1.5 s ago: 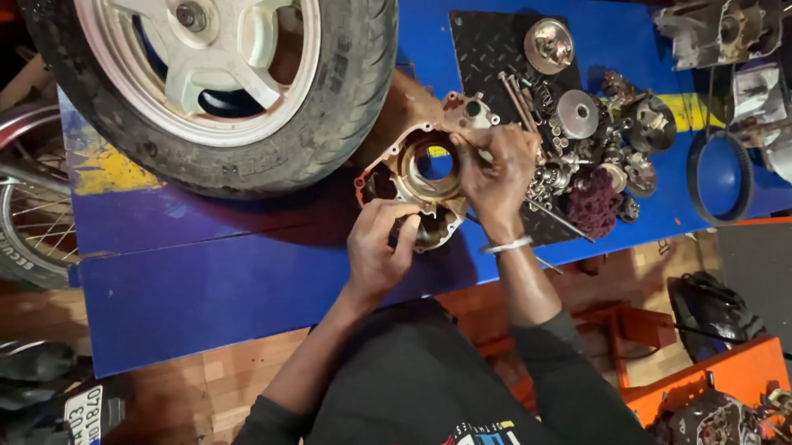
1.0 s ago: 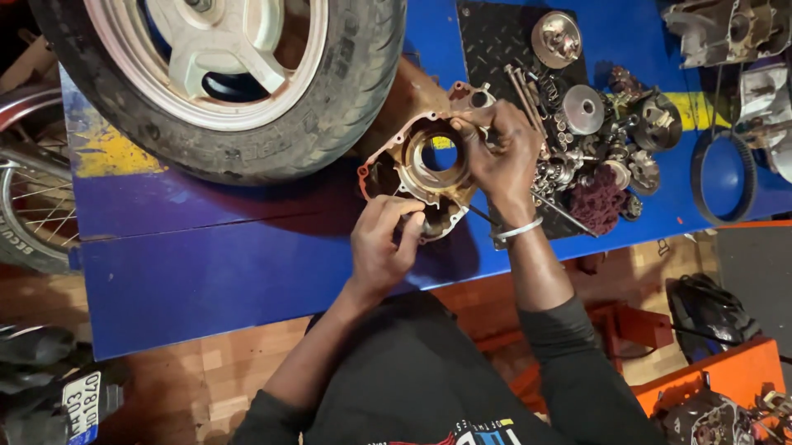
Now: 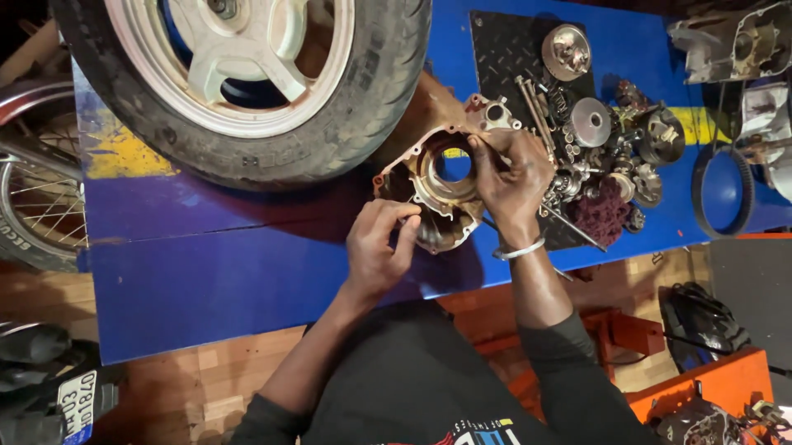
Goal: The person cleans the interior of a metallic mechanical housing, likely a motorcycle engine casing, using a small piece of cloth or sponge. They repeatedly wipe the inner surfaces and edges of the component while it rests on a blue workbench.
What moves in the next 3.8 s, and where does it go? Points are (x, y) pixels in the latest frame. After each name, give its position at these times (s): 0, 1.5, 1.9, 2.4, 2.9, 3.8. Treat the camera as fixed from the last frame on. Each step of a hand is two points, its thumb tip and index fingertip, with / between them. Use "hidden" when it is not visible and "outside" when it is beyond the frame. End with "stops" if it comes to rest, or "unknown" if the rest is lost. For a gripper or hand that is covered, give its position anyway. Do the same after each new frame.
small flat metal scraper blade: (491, 140) (510, 113) (476, 145) (446, 178) (455, 160) (473, 127)
left hand: (417, 218)/(414, 209) (451, 144)/(443, 124) (427, 161)/(427, 133) (426, 216)/(413, 198) (429, 218)/(428, 212) (405, 218)/(409, 216)
right hand: (477, 137)/(486, 142) (487, 127)/(498, 125) (462, 143)/(477, 154) (434, 205)/(454, 158) (480, 138)/(483, 130) (473, 139)/(485, 130)

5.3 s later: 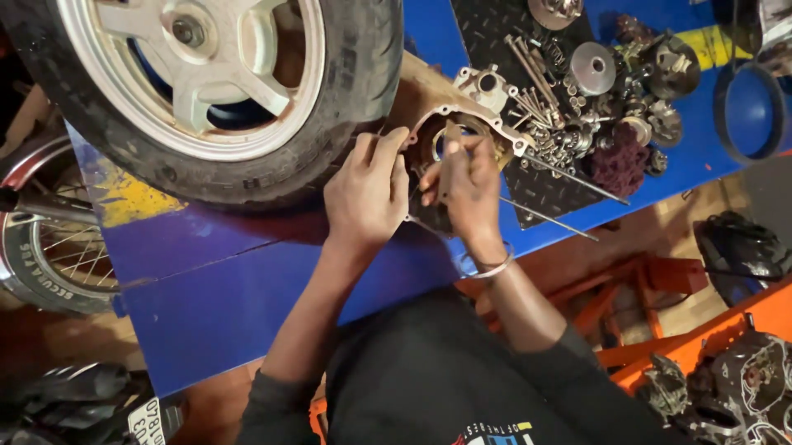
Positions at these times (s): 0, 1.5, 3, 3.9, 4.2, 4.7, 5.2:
small flat metal scraper blade: (450, 138) (450, 131) (425, 167) (432, 119) (434, 103) hidden hidden
left hand: (400, 159)/(404, 126) (388, 156)/(393, 134) (409, 167)/(409, 137) (380, 200)/(377, 190) (381, 205)/(376, 194) (385, 203)/(360, 181) (375, 205)/(365, 196)
right hand: (455, 140)/(453, 147) (450, 136)/(450, 134) (437, 161)/(432, 157) (461, 98)/(455, 87) (444, 99)/(440, 90) (429, 105)/(432, 104) (433, 107)/(434, 102)

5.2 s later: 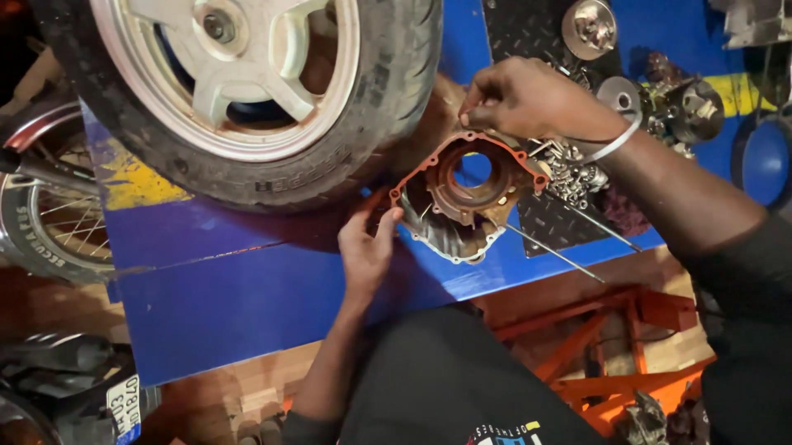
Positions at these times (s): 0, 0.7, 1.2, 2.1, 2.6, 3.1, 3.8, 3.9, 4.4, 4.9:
left hand: (396, 209)/(386, 198) (389, 209)/(384, 200) (395, 215)/(383, 197) (390, 223)/(382, 202) (373, 224)/(360, 199) (378, 231)/(380, 213) (370, 242)/(374, 227) (372, 242)/(376, 227) (365, 237)/(365, 222) (359, 243)/(365, 234)
right hand: (468, 120)/(468, 115) (450, 129)/(452, 119) (429, 127)/(439, 119) (423, 119)/(432, 105) (406, 163)/(410, 154) (455, 111)/(453, 99) (424, 167)/(412, 150) (406, 177)/(397, 165) (441, 126)/(444, 105) (424, 117)/(432, 111)

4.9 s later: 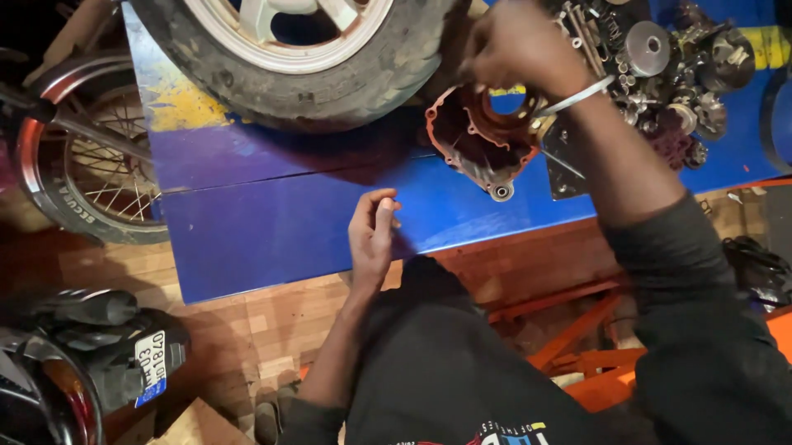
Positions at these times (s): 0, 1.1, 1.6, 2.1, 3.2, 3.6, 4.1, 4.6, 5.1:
small flat metal scraper blade: hidden (494, 100) hidden hidden (484, 120) (458, 124) (437, 104) (434, 92) (465, 141)
left hand: (389, 202)/(394, 195) (406, 202)/(412, 196) (401, 203)/(406, 195) (405, 202)/(412, 195) (410, 199)/(415, 193) (414, 197)/(420, 191) (412, 207)/(417, 201) (392, 217)/(398, 212) (381, 216)/(388, 210)
right hand: (460, 76)/(468, 71) (501, 82)/(501, 72) (508, 79)/(510, 71) (504, 69)/(490, 64) (484, 101)/(490, 101) (469, 103)/(475, 107) (457, 91)/(452, 98) (454, 84)/(451, 94) (473, 117)/(476, 119)

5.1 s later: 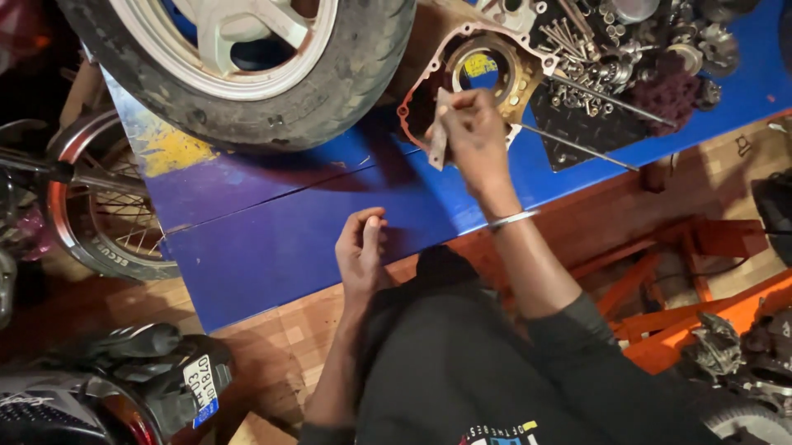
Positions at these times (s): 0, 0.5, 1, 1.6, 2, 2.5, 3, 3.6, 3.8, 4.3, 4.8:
small flat metal scraper blade: (439, 129) (461, 88) hidden hidden hidden hidden hidden hidden hidden hidden hidden
left hand: (374, 219)/(380, 212) (391, 213)/(397, 205) (385, 213)/(389, 205) (385, 215)/(389, 207) (383, 215)/(386, 208) (382, 216)/(383, 208) (425, 151)/(410, 115) (425, 176)/(415, 175) (427, 176)/(419, 170) (434, 163)/(426, 137) (459, 139)/(433, 75)
right hand: (442, 103)/(446, 103) (470, 61)/(467, 43) (451, 54)/(426, 50) (437, 66)/(417, 60) (443, 69)/(429, 56) (452, 53)/(458, 37) (465, 68)/(453, 55) (473, 114)/(467, 98) (458, 77)/(457, 60) (456, 75)/(448, 61) (459, 70)/(456, 61)

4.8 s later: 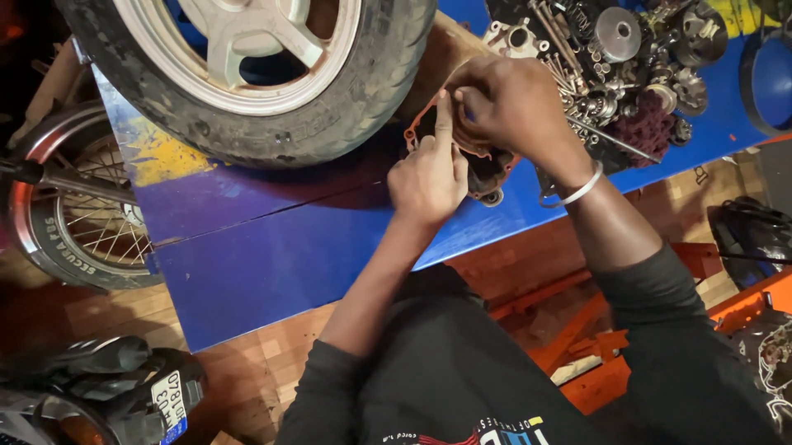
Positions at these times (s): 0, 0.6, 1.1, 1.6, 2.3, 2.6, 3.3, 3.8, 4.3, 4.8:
left hand: (455, 156)/(436, 93) (368, 209)/(364, 203) (363, 218)/(358, 212) (361, 226)/(357, 219) (362, 226)/(358, 217) (358, 227)/(357, 219) (364, 232)/(362, 226) (366, 237)/(366, 229) (367, 240)/(367, 231) (373, 234)/(371, 226)
right hand: (463, 91)/(461, 82) (453, 95)/(459, 85) (422, 153)/(405, 142) (434, 159)/(409, 144) (382, 144)/(383, 135) (387, 138)/(390, 134) (387, 137)/(399, 137) (391, 170)/(396, 165) (411, 155)/(412, 151) (408, 167)/(397, 161)

